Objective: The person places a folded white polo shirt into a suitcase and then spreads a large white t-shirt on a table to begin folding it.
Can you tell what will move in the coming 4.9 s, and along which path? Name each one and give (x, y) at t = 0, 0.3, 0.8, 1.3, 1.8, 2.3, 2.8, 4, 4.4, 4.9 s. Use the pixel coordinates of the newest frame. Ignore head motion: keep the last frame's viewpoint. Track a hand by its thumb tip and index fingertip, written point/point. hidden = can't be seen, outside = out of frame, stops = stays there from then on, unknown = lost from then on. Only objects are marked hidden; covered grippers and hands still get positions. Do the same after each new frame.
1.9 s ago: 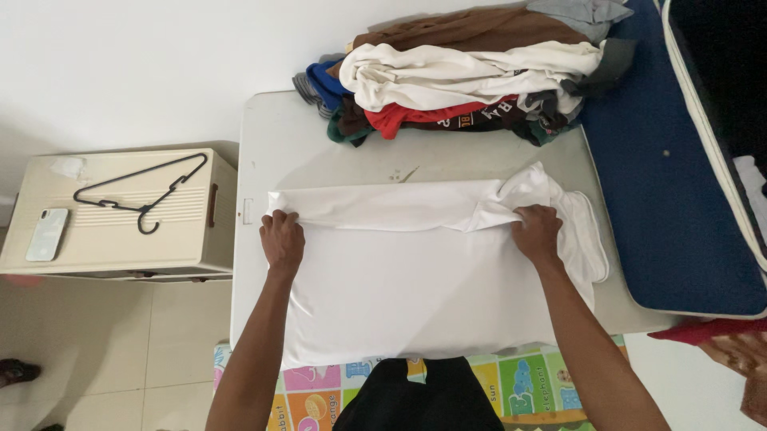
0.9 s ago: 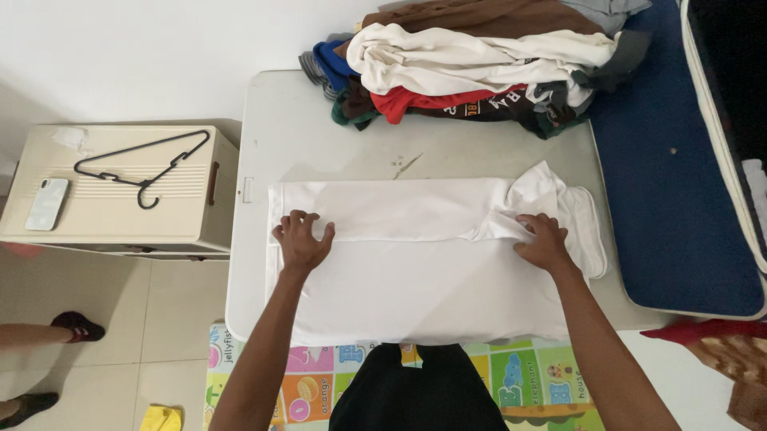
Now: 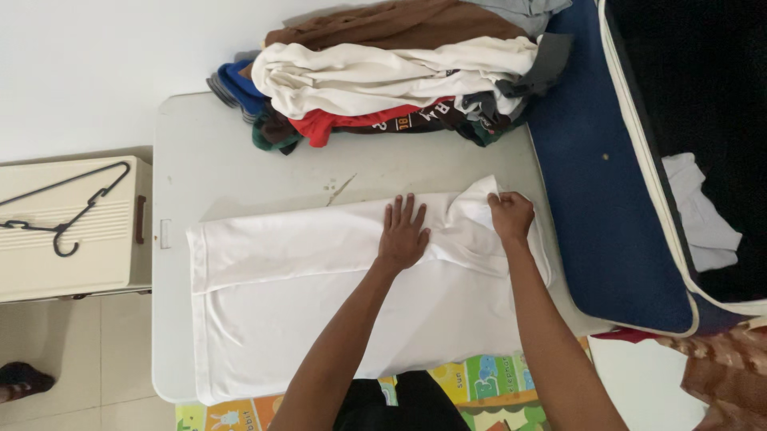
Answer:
left hand: (425, 230)/(422, 205) (426, 230)/(421, 201) (445, 224)/(447, 198) (449, 227)/(445, 198) (451, 230)/(444, 200) (423, 265)/(427, 251) (435, 289)/(444, 279) (407, 288)/(405, 282) (412, 298)/(408, 283) (373, 284)/(372, 273)
right hand: (490, 198)/(497, 200) (496, 220)/(503, 222) (499, 190)/(496, 200) (512, 193)/(513, 197) (513, 207)/(518, 209) (473, 252)/(474, 244) (493, 269)/(511, 263) (492, 300)/(481, 303) (480, 313)/(479, 308) (483, 293)/(486, 286)

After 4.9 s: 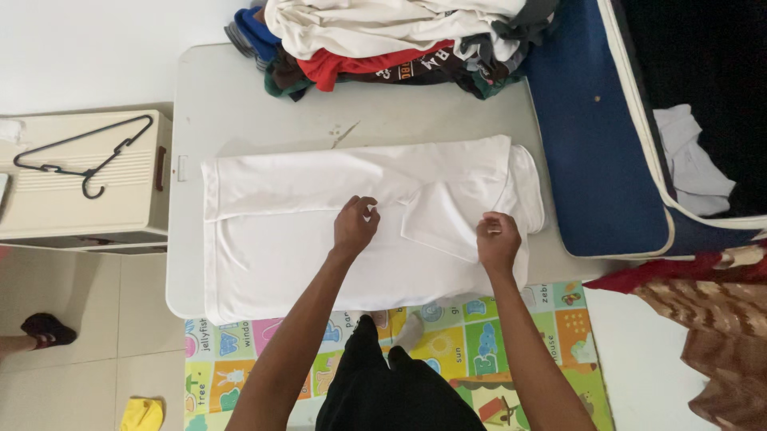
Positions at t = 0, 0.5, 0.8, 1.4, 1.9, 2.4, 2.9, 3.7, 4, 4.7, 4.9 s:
large white t-shirt: (369, 227) (368, 224) (373, 220) (370, 217) (376, 217) (379, 213) (379, 212) (375, 212) (375, 219) (377, 211) (378, 203)
left hand: (376, 213)/(375, 204) (364, 207)/(359, 202) (328, 188)/(316, 166) (328, 188)/(310, 165) (338, 173)/(329, 150) (258, 169)/(234, 149) (311, 162)/(296, 140) (309, 161)/(289, 138) (310, 164)/(291, 140) (292, 175)/(272, 157) (293, 166)/(274, 148)
right hand: (481, 223)/(484, 217) (428, 233)/(430, 227) (423, 194)/(428, 191) (406, 180)/(434, 151) (394, 162)/(411, 139) (373, 161)/(398, 132) (322, 167)/(328, 143) (420, 159)/(434, 135) (457, 155)/(481, 136) (443, 167)/(464, 146) (443, 157)/(463, 137)

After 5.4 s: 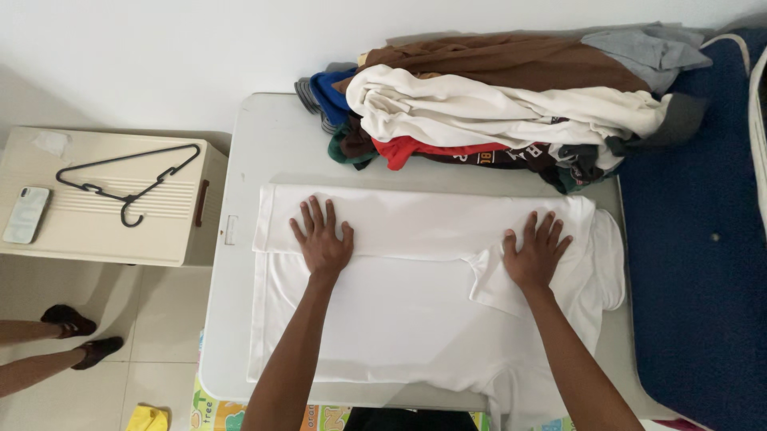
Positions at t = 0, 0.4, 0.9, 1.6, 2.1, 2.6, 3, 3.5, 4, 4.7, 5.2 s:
large white t-shirt: (431, 287) (431, 277) (431, 275) (435, 278) (428, 281) (419, 285) (416, 290) (424, 295) (426, 290) (423, 282) (422, 282)
left hand: (345, 224)/(327, 200) (346, 215)/(328, 193) (381, 212)/(368, 185) (307, 210)/(288, 185) (323, 238)/(312, 211) (397, 248)/(383, 220) (418, 268)/(430, 244) (499, 292)/(497, 284) (503, 239)/(491, 250) (496, 222)/(485, 223) (490, 216)/(479, 205)
right hand: (509, 234)/(535, 214) (507, 225)/(533, 207) (441, 217)/(451, 194) (520, 219)/(552, 200) (494, 235)/(515, 211) (510, 243)/(534, 217) (527, 266)/(540, 241) (536, 291)/(537, 272) (556, 285)/(553, 271) (562, 230)/(573, 216) (564, 218)/(570, 207)

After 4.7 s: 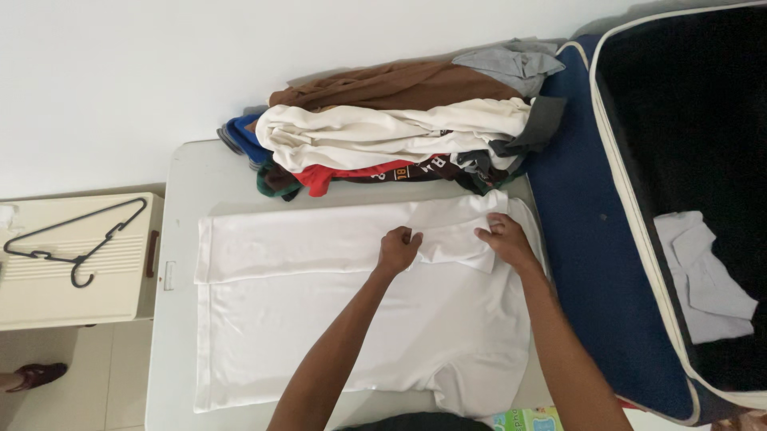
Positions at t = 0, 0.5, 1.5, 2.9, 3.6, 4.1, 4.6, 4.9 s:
left hand: (420, 233)/(412, 236) (413, 229)/(404, 221) (399, 247)/(392, 242) (395, 268)/(395, 262) (403, 264)/(397, 264) (423, 247)/(416, 222) (431, 251)/(417, 221) (431, 251)/(417, 220)
right hand: (478, 231)/(489, 217) (480, 220)/(485, 210) (491, 234)/(494, 232) (494, 263)/(498, 243) (494, 259)/(498, 245) (430, 241)/(424, 223) (461, 225)/(470, 206) (459, 222)/(469, 202)

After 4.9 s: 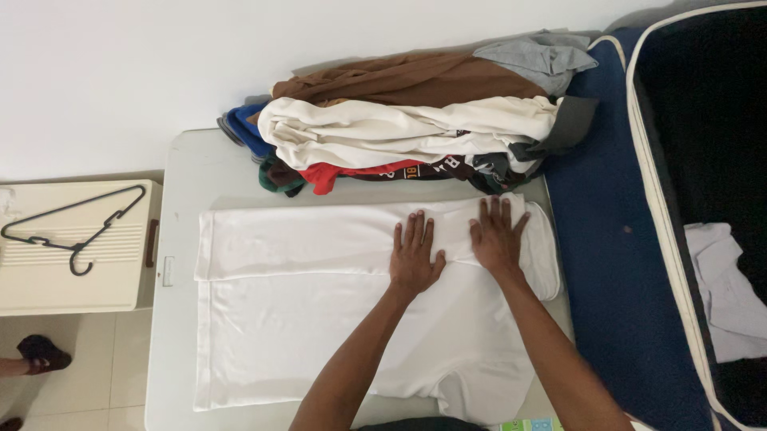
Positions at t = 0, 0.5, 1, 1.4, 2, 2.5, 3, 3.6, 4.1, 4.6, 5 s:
large white t-shirt: (372, 304) (370, 304) (372, 301) (373, 294) (376, 290) (378, 292) (373, 296) (370, 304) (360, 305) (356, 312) (356, 314)
left hand: (442, 253)/(429, 220) (432, 249)/(424, 222) (310, 252)/(292, 232) (311, 246)/(292, 225) (324, 239)/(310, 216) (249, 242)/(230, 221) (272, 265)/(258, 242) (290, 331)/(279, 305) (304, 370)/(300, 351) (310, 407)/(306, 389) (299, 402)/(296, 392)
right hand: (473, 223)/(484, 203) (476, 225)/(492, 203) (447, 236)/(467, 211) (448, 230)/(467, 205) (410, 230)/(420, 205) (409, 231)/(420, 205) (417, 258)/(433, 233) (436, 305)/(462, 284) (438, 326)/(451, 302) (441, 384)/(440, 363) (442, 387)/(442, 364)

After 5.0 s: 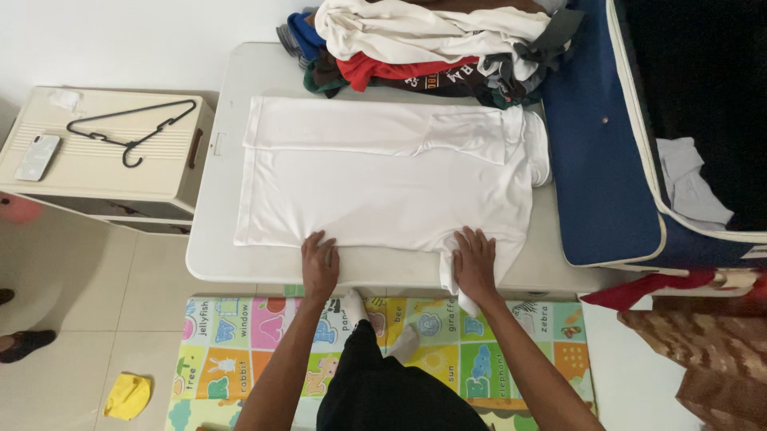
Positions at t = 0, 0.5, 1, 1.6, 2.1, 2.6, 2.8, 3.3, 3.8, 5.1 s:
large white t-shirt: (391, 177) (393, 177) (393, 165) (398, 153) (400, 143) stops
left hand: (335, 248)/(333, 239) (315, 250)/(316, 240) (308, 219)/(310, 213) (319, 170)/(311, 171) (308, 156)/(300, 156) (285, 147)/(287, 138) (283, 142)/(281, 129) (282, 144)/(281, 130) (320, 162)/(313, 141) (268, 161)/(260, 149)
right hand: (457, 254)/(459, 234) (457, 246)/(458, 232) (469, 213)/(473, 214) (473, 171)/(480, 177) (475, 154)/(483, 165) (475, 147)/(479, 151) (474, 144)/(478, 147) (440, 149)/(449, 142) (403, 158)/(410, 140) (388, 171)/(400, 153)

